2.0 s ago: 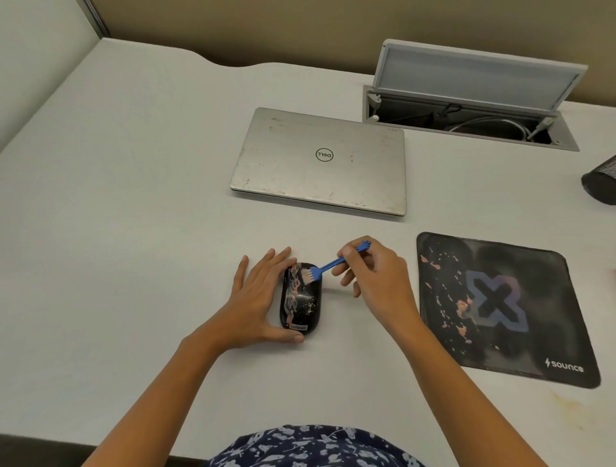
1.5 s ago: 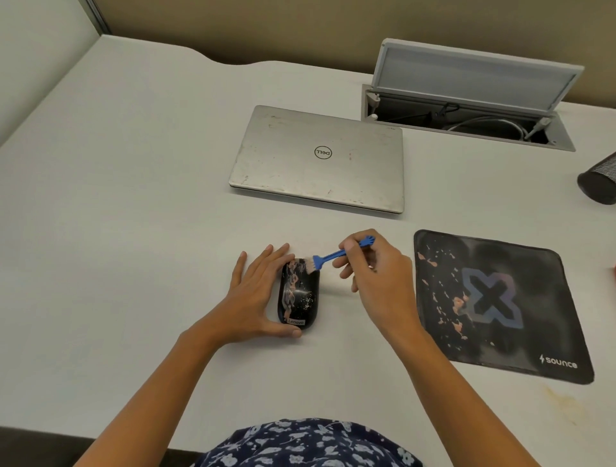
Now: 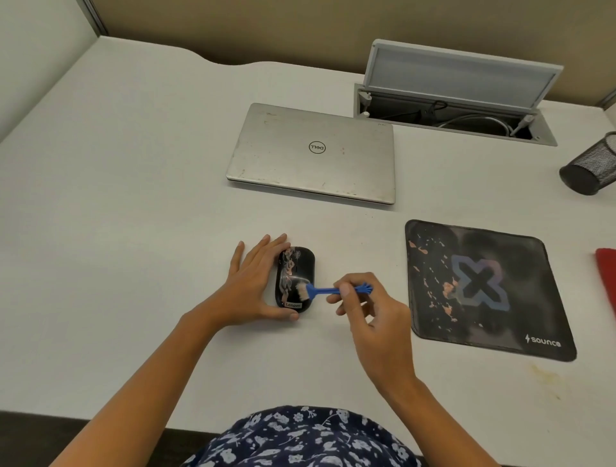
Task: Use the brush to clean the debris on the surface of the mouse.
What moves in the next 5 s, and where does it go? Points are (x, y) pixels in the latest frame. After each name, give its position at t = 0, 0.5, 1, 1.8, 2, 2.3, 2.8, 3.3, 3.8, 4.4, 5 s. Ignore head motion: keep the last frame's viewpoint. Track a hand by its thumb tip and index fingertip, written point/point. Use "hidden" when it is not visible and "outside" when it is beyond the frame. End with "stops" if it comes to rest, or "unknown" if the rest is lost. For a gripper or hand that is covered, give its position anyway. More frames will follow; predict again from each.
small blue brush: (334, 291) (331, 307) (354, 280) (323, 286) (319, 316) (319, 318) (324, 297) (349, 257) (337, 242) (330, 236) (340, 238)
right hand: (343, 285)/(337, 286) (342, 298)/(338, 299) (359, 277)/(355, 276) (333, 288)/(329, 281) (325, 316)/(320, 306) (322, 320)/(317, 310) (335, 294)/(330, 289) (353, 251)/(347, 252) (345, 233)/(338, 235) (339, 221)/(331, 229) (348, 223)/(339, 231)

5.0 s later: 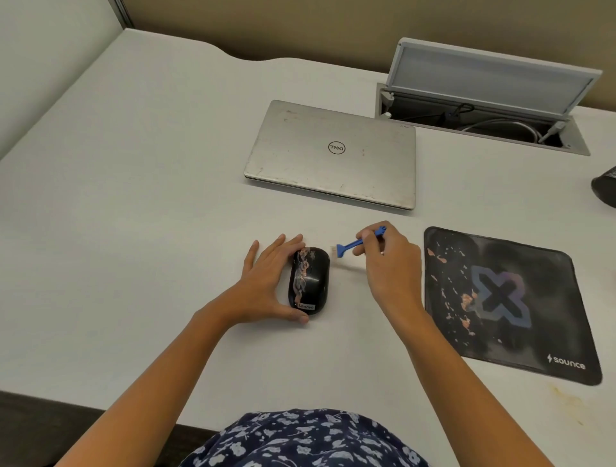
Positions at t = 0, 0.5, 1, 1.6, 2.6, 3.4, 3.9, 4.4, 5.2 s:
small blue brush: (358, 243) (351, 251) (341, 241) (335, 242) (341, 238) (354, 239) (349, 240) (365, 266) (342, 264)
right hand: (367, 228)/(357, 236) (363, 239)/(354, 247) (351, 226)/(339, 235) (345, 229)/(335, 237) (351, 230)/(340, 232) (363, 227)/(351, 235) (362, 230)/(349, 238) (375, 258)/(361, 261) (352, 253)/(340, 258)

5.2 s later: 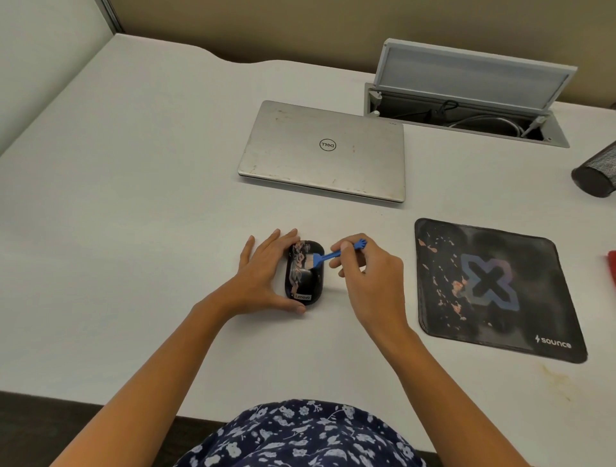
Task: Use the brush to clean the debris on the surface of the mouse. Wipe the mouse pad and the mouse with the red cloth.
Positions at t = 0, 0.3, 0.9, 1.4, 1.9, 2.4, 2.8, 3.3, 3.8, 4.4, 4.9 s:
small blue brush: (336, 253) (335, 255) (340, 257) (366, 277) (338, 303) (361, 296) (394, 283) (548, 258) outside outside outside
left hand: (308, 308)/(301, 236) (308, 308)/(300, 236) (308, 308)/(302, 236) (308, 310)/(302, 237) (309, 309)/(302, 236) (309, 309)/(302, 236) (319, 312)/(306, 230) (445, 273)/(428, 232) (452, 260)/(438, 238) (449, 259)/(435, 241) (455, 260)/(435, 238)
right hand: (346, 242)/(334, 248) (347, 238)/(334, 246) (354, 249)/(341, 254) (373, 276)/(364, 273) (349, 304)/(340, 295) (369, 299)/(359, 292) (410, 286)/(399, 277) (600, 260)/(576, 251) outside outside outside

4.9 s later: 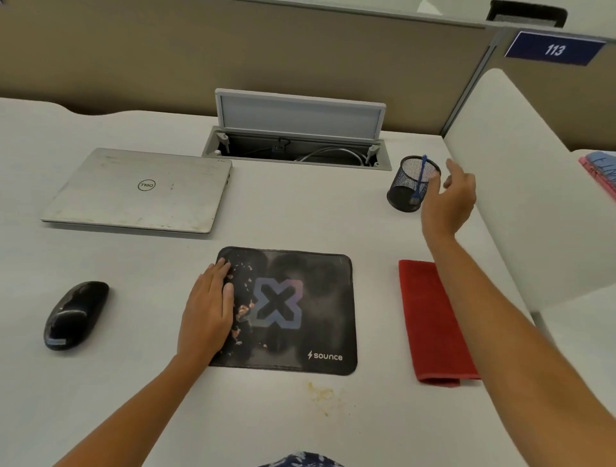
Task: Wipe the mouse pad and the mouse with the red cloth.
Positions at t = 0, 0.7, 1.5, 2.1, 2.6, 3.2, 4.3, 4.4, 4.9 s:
red cloth: (432, 323) (436, 313) (342, 259) (291, 269) (273, 287) (271, 286) (258, 307) (252, 313) (287, 373)
left hand: (228, 284)/(226, 265) (216, 278)/(220, 260) (205, 288)/(211, 259) (205, 283)/(211, 260) (200, 281)/(211, 257) (196, 275)/(212, 256) (193, 270)/(213, 257) (191, 273)/(213, 256) (203, 274)/(214, 258)
right hand: (437, 177)/(449, 165) (435, 311)/(468, 296) (328, 239)/(346, 232) (261, 274)/(254, 240) (242, 296)/(242, 291) (253, 255)/(258, 254) (229, 283)/(240, 249) (218, 299)/(224, 259) (255, 367)/(225, 339)

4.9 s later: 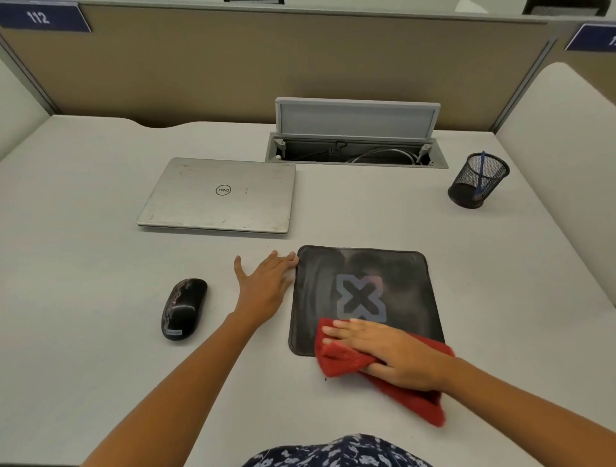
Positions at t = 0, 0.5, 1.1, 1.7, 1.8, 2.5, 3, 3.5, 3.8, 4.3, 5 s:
red cloth: (383, 363) (352, 355) (351, 350) (347, 351) (379, 356) (363, 309) (349, 288) (341, 288) (343, 292) (376, 293) (423, 328)
left hand: (290, 271)/(296, 256) (298, 278)/(295, 257) (300, 278)/(294, 254) (299, 278)/(295, 255) (299, 279)/(295, 255) (297, 303)/(287, 265) (303, 334)/(291, 275) (301, 332)/(298, 281) stops
right hand: (355, 356)/(327, 330) (332, 353)/(303, 323) (329, 348)/(301, 319) (324, 350)/(294, 321) (351, 354)/(319, 325) (339, 319)/(312, 289) (323, 278)/(307, 248) (327, 273)/(312, 244) (318, 292)/(299, 261) (368, 284)/(355, 249) (405, 329)/(383, 285)

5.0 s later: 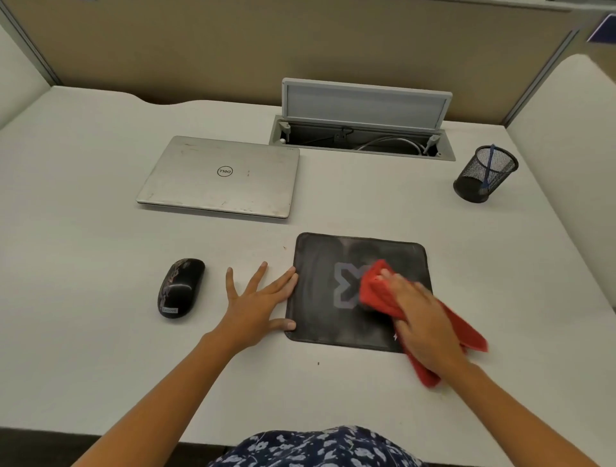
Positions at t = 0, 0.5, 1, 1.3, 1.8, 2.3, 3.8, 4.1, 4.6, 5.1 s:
red cloth: (419, 319) (361, 326) (399, 335) (358, 292) (375, 267) (326, 272) (390, 268) (430, 286) (392, 344) (426, 310)
left hand: (297, 320)/(295, 269) (289, 313)/(293, 267) (288, 312)/(292, 265) (289, 315)/(295, 266) (292, 314)/(295, 268) (291, 316)/(297, 274) (305, 311)/(293, 278) (308, 311)/(294, 276) (295, 293)/(297, 272) (285, 283)/(291, 268)
right hand: (400, 318)/(382, 274) (352, 339)/(312, 312) (392, 347)/(344, 326) (344, 299)/(316, 269) (354, 256)/(351, 225) (309, 274)/(292, 241) (374, 259)/(369, 228) (412, 283)/(404, 249) (393, 359)/(350, 336) (421, 319)/(392, 286)

